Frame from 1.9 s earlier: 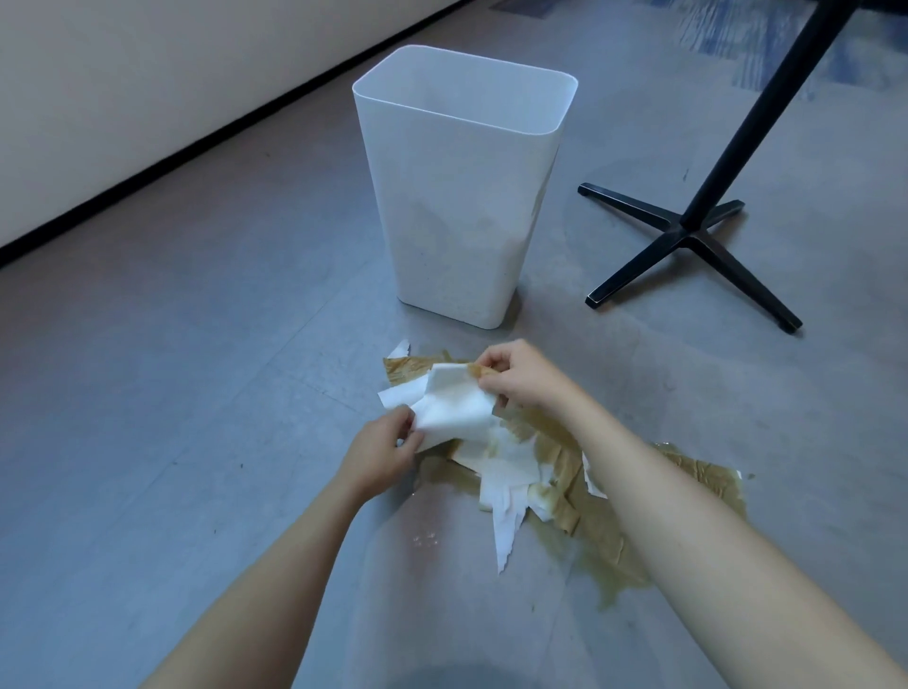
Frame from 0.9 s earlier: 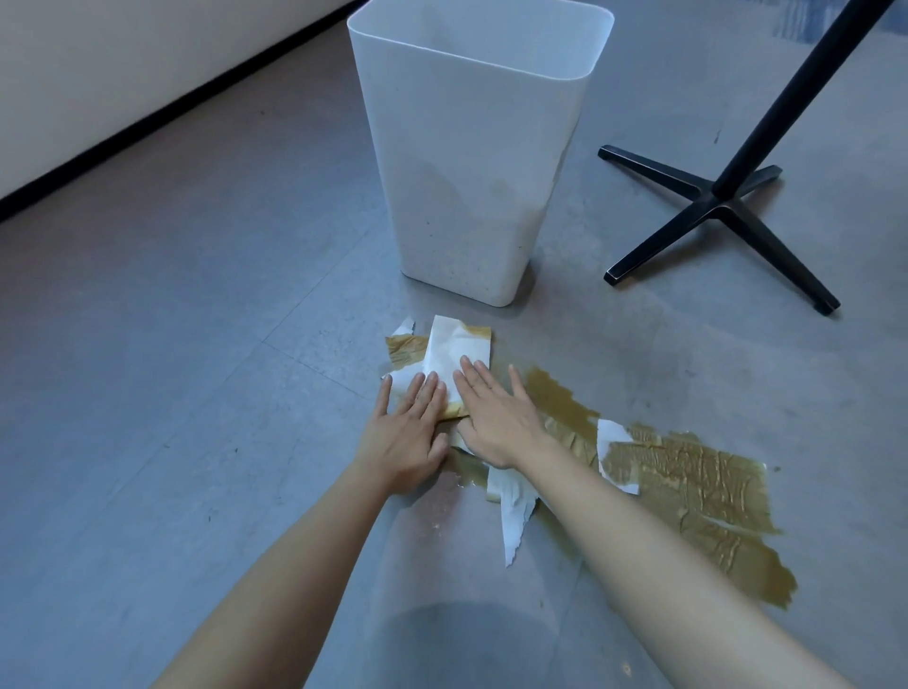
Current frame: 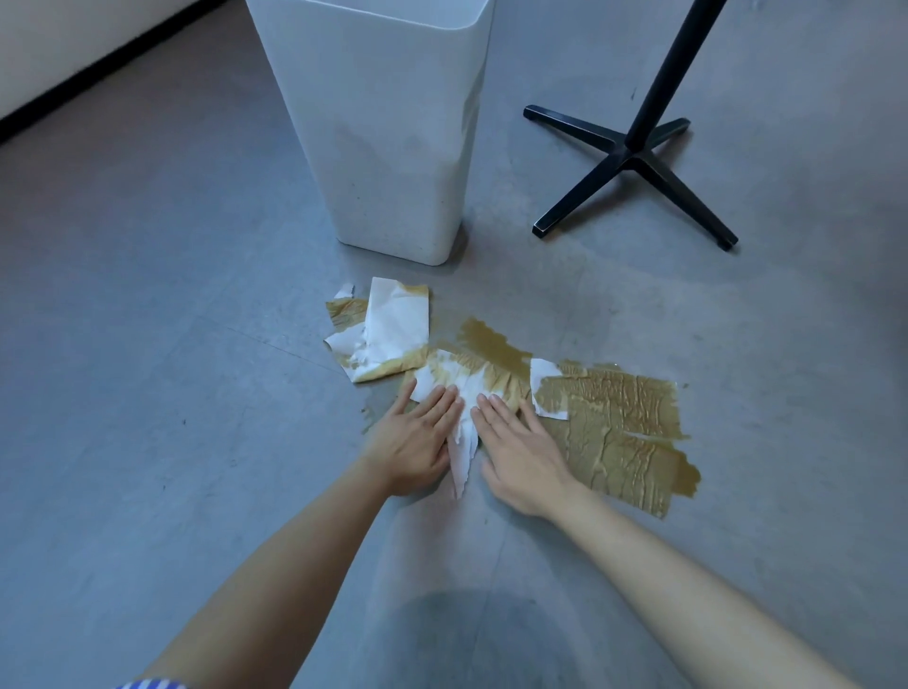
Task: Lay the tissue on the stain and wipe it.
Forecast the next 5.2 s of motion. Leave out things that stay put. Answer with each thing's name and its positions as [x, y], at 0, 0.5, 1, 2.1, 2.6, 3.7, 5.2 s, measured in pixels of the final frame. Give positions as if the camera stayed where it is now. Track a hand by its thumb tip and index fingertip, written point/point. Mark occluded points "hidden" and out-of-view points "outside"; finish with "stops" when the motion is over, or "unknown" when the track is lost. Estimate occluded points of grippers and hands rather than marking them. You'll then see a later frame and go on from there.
torn white tissue strip: [463, 426] [463, 426] [461, 419] [518, 366] [488, 350] [493, 344] [495, 345]
left hand: [456, 439]/[460, 391] [448, 409]/[448, 383] [463, 388]/[450, 398] [477, 364]/[480, 364] [444, 318]/[456, 324] [449, 299]/[452, 293] [445, 344]/[465, 311]
right hand: [488, 450]/[473, 397] [498, 442]/[484, 406] [458, 434]/[488, 409] [558, 353]/[568, 355] [529, 360]/[540, 363] [564, 355]/[567, 355] [588, 408]/[570, 390]

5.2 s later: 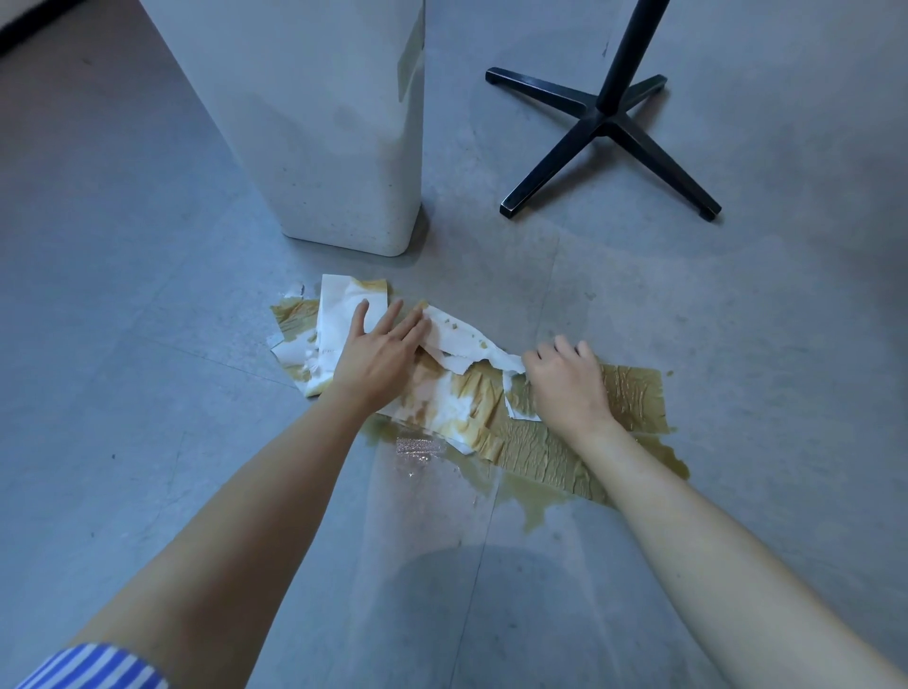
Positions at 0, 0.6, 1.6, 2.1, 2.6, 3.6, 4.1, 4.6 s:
folded paper tissue: [335, 324] [348, 312] [348, 315] [412, 314] [514, 326] [520, 473] [512, 499] [509, 491]
left hand: [406, 346]/[427, 307] [349, 346]/[347, 330] [330, 359]/[331, 361] [401, 321]/[395, 321] [495, 289]/[491, 301] [481, 456]/[464, 416] [483, 562]/[481, 473] [482, 594]/[496, 521]
right hand: [567, 407]/[545, 390] [534, 377]/[509, 344] [546, 367]/[539, 359] [527, 368]/[518, 356] [555, 319]/[531, 346] [561, 452]/[565, 447] [519, 571]/[517, 484] [535, 562]/[539, 520]

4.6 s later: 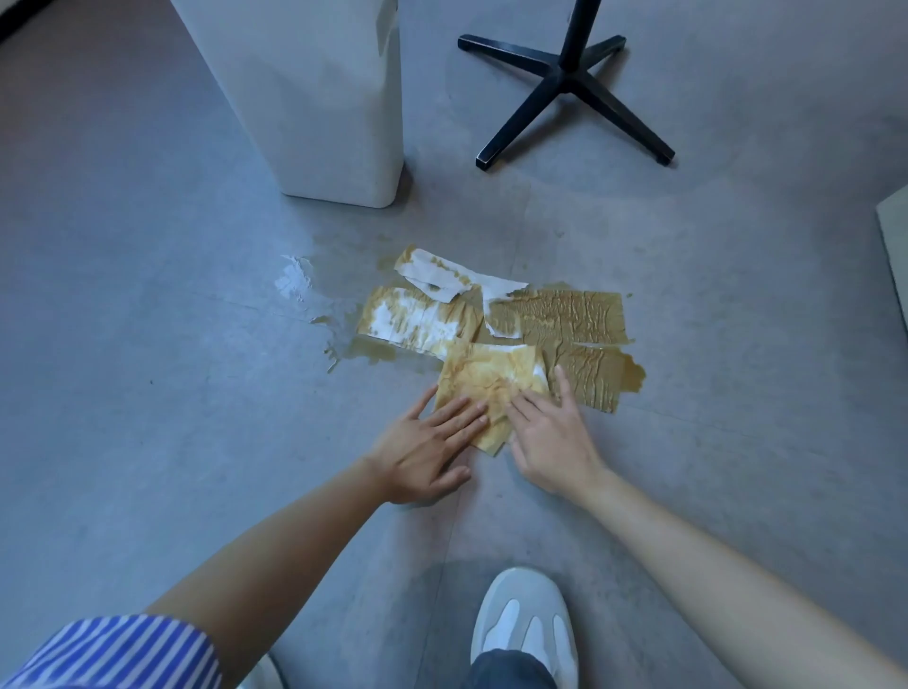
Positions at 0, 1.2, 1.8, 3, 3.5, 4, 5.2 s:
folded paper tissue: [491, 386] [476, 388] [480, 389] [375, 352] [372, 353] [380, 355] [439, 356]
left hand: [472, 467]/[483, 415] [446, 359]/[449, 357] [442, 368]/[454, 357] [363, 385]/[365, 325] [369, 384]/[351, 336] [324, 358]/[317, 325] [410, 361]/[399, 351]
right hand: [514, 438]/[518, 414] [477, 420]/[485, 380] [493, 415]/[501, 399] [416, 393]/[410, 361] [414, 391]/[418, 341] [438, 397]/[445, 347] [484, 377]/[476, 342]

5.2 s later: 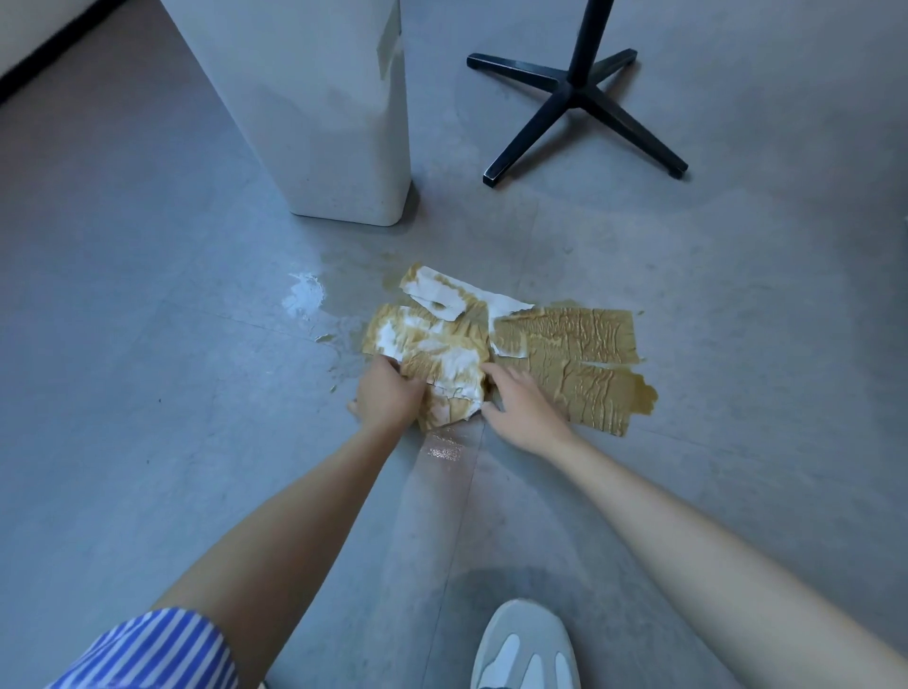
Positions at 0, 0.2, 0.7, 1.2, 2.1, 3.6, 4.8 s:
folded paper tissue: [443, 376] [453, 375] [540, 337] [534, 436] [539, 440] [405, 402] [386, 402]
left hand: [413, 381]/[402, 371] [421, 372]/[424, 371] [518, 342]/[521, 338] [517, 485]/[526, 429] [522, 525]/[543, 461] [337, 400]/[345, 400] [374, 424]/[372, 423]
right hand: [488, 399]/[480, 361] [501, 382]/[491, 339] [542, 348]/[539, 337] [564, 457]/[550, 413] [558, 513]/[563, 446] [425, 476]/[409, 434] [396, 414]/[392, 364]

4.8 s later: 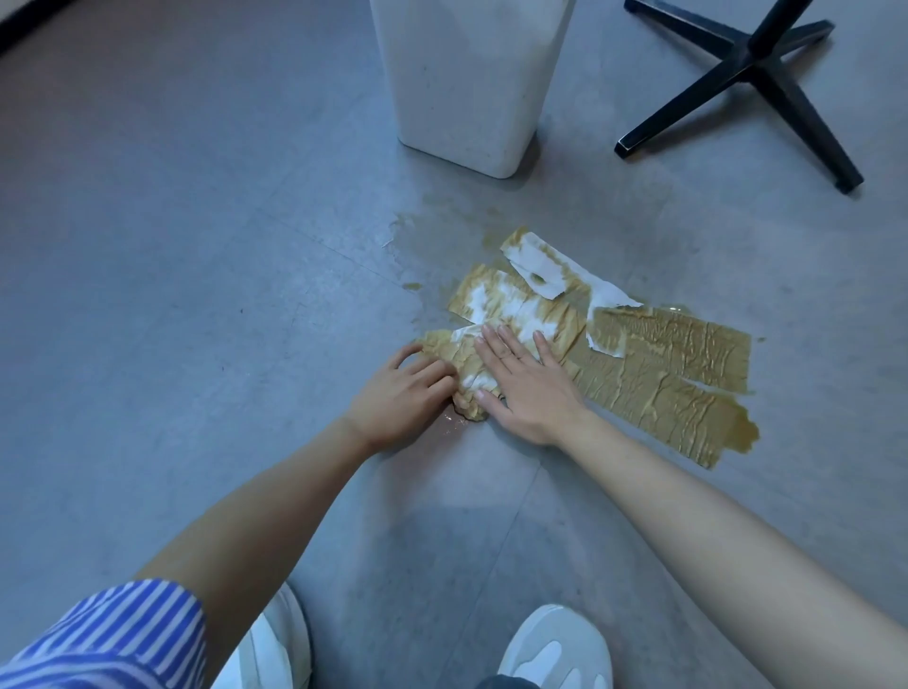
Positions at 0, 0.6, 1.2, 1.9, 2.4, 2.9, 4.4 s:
folded paper tissue: [465, 369] [453, 391] [447, 410] [445, 377] [452, 371] [409, 239] [445, 313]
left hand: [448, 389]/[445, 386] [436, 391]/[430, 398] [428, 421]/[422, 415] [424, 342]/[417, 342] [431, 398]/[443, 378] [367, 272]/[366, 287] [428, 370]/[447, 347]
right hand: [478, 386]/[479, 331] [463, 420]/[459, 362] [457, 443]/[439, 398] [476, 433]/[460, 399] [492, 420]/[460, 403] [512, 342]/[501, 301] [514, 342]/[516, 302]

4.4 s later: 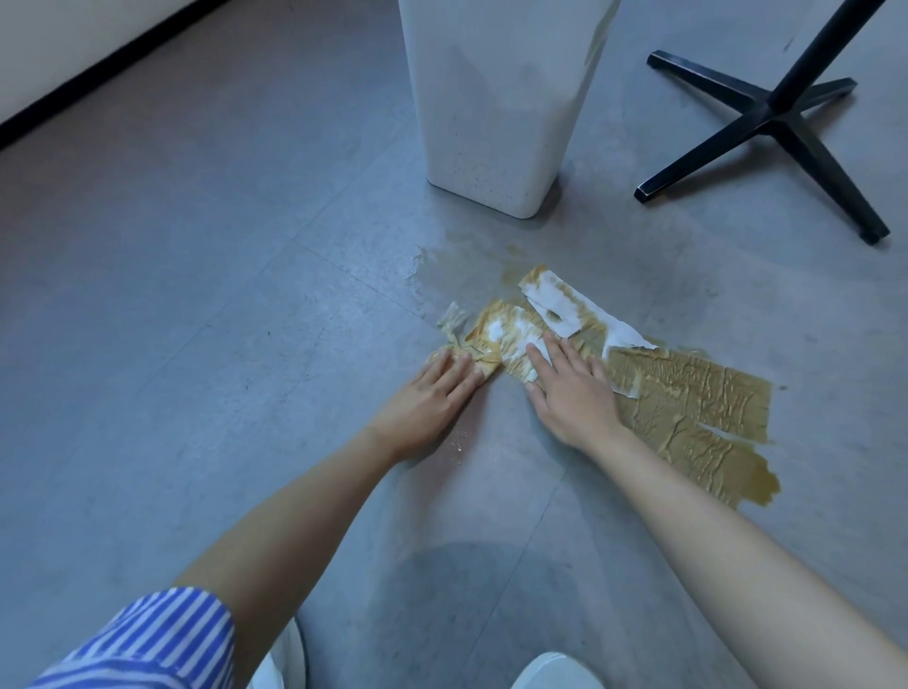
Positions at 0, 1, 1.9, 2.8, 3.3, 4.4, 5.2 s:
folded paper tissue: [463, 345] [440, 256] [440, 253] [504, 236] [502, 249] [504, 272] [457, 311]
left hand: [443, 401]/[463, 378] [449, 304]/[445, 266] [394, 328]/[366, 278] [397, 329]/[366, 278] stops
right hand: [529, 378]/[532, 337] [539, 340]/[546, 364] [415, 280]/[416, 247] [483, 249]/[500, 222] [493, 271]/[501, 237] [491, 291]/[502, 260] [465, 339]/[452, 309]

